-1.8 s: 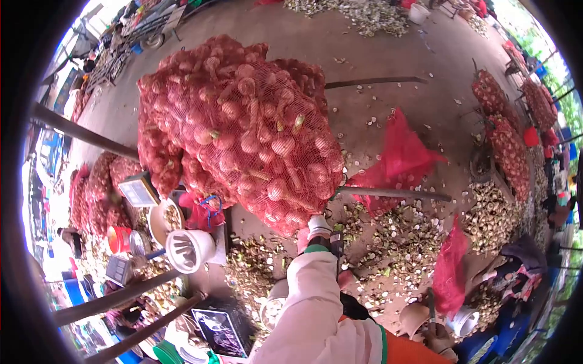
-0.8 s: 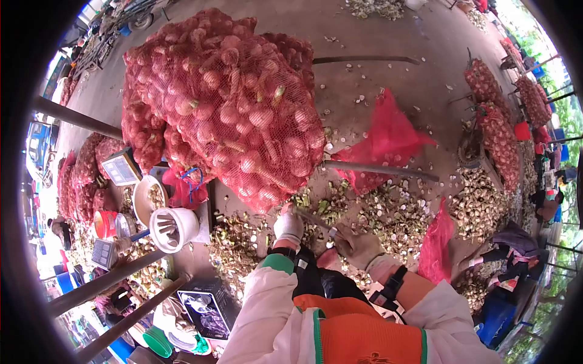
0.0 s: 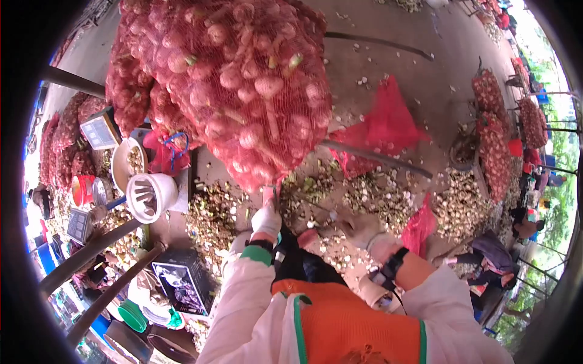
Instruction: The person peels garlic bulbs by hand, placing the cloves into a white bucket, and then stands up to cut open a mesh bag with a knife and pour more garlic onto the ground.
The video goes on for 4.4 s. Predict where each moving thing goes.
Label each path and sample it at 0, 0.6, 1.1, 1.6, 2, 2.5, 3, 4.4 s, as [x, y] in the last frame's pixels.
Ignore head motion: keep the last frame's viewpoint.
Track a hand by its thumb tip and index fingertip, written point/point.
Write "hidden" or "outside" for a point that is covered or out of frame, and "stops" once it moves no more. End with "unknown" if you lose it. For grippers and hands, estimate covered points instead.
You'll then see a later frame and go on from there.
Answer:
knife: [324, 212] [289, 195] [362, 202] [422, 131] outside outside outside [493, 292]
red mesh garlic bag: [239, 80] [247, 83] [235, 71] [235, 71] [245, 72] [241, 69] [250, 92] [353, 253]
left hand: [277, 206]/[270, 202] [276, 210]/[271, 202] [226, 265]/[226, 266] [130, 124]/[113, 106] [145, 8]/[125, 10] [126, 27]/[126, 35] [112, 63]/[111, 45] [366, 290]/[373, 209]
right hand: [341, 218]/[339, 207] [314, 205]/[309, 189] [367, 218]/[368, 206] [398, 156]/[399, 160] outside outside outside [459, 317]/[470, 298]

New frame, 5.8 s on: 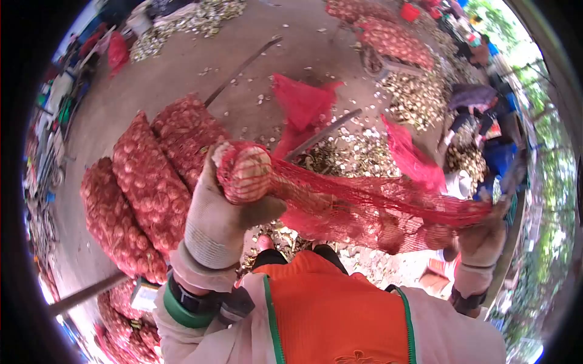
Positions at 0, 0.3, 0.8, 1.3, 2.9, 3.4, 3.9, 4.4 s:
knife: [512, 180] [562, 221] hidden hidden [373, 131] [470, 61] [398, 133] [344, 183]
red mesh garlic bag: [364, 207] [351, 207] [341, 160] [345, 134] [325, 192] [375, 137] [420, 113] [384, 148]
left hand: [283, 209]/[254, 150] [247, 230]/[256, 153] [133, 48]/outside outside [338, 239]/[338, 223] [278, 300]/[279, 299] [271, 308]/[273, 305] [206, 269]/[202, 273]
right hand: [497, 216]/[497, 194] [511, 251]/[528, 213] [555, 217]/[552, 196] [548, 211]/[548, 191] [397, 195]/[386, 185] [468, 96]/[456, 85] [490, 82]/[491, 83] [373, 199]/[373, 196]

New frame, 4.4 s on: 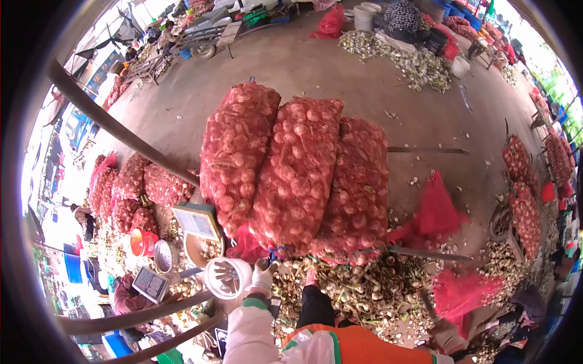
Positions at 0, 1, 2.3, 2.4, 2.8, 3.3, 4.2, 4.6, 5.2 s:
knife: [428, 308] [397, 337] [383, 289] [380, 289] [380, 285] [374, 282] [355, 273] [370, 289] [367, 281]
left hand: [276, 266]/[265, 262] [327, 264]/[333, 261] [350, 277]/[352, 267] [345, 270]/[348, 268] [365, 269]/[361, 268] [363, 272]/[357, 275] [344, 273]/[342, 270] [336, 287]/[332, 287] [333, 276]/[330, 272]
right hand: [434, 334]/[434, 332] [395, 362]/[397, 357] [387, 302]/[394, 291] [385, 304]/[391, 293] [384, 302]/[390, 292] [380, 299]/[386, 286] [355, 286]/[366, 279] [370, 304]/[380, 296] [372, 299]/[376, 288]

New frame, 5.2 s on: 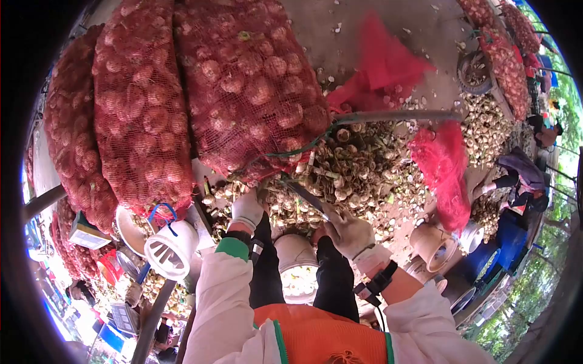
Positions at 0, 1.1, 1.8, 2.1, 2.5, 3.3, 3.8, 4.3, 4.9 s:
knife: [308, 197] [385, 220] [402, 244] [459, 169] outside outside outside outside outside
red mesh garlic bag with green string: [251, 86] [251, 86] [251, 86] [251, 86] [251, 86] [257, 57] [261, 53] [288, 39] [281, 42]
left hand: [260, 200]/[253, 194] [337, 254]/[326, 253] [236, 160]/[234, 160] [199, 193]/[191, 179] [115, 67]/[99, 58] [117, 73]/[106, 61] [116, 68]/[105, 58] [145, 46]/[136, 36] [150, 43]/[140, 32]
right hand: [329, 224]/[328, 203] [396, 237]/[399, 224] [404, 277]/[411, 264] [444, 204]/[449, 204] outside outside outside outside outside

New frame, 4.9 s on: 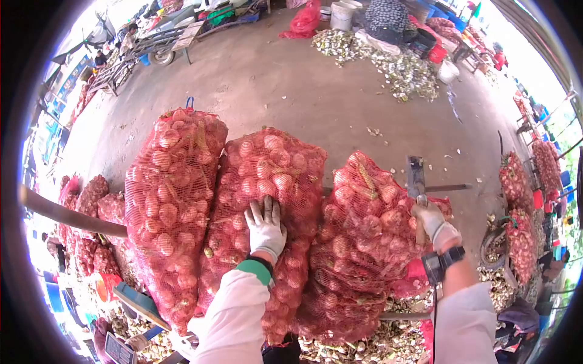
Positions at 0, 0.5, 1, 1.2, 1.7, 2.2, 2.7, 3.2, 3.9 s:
knife: [416, 184] outside outside outside outside outside outside hidden hidden
red mesh garlic bag with green string: [364, 246] [371, 321] [368, 354] [359, 345] [353, 331] [359, 345] [354, 361] outside hidden
left hand: [283, 227]/[274, 203] [322, 323]/[334, 305] outside outside [416, 361]/[410, 356] outside outside unknown
right hand: [414, 211]/[415, 216] outside outside outside outside outside outside unknown

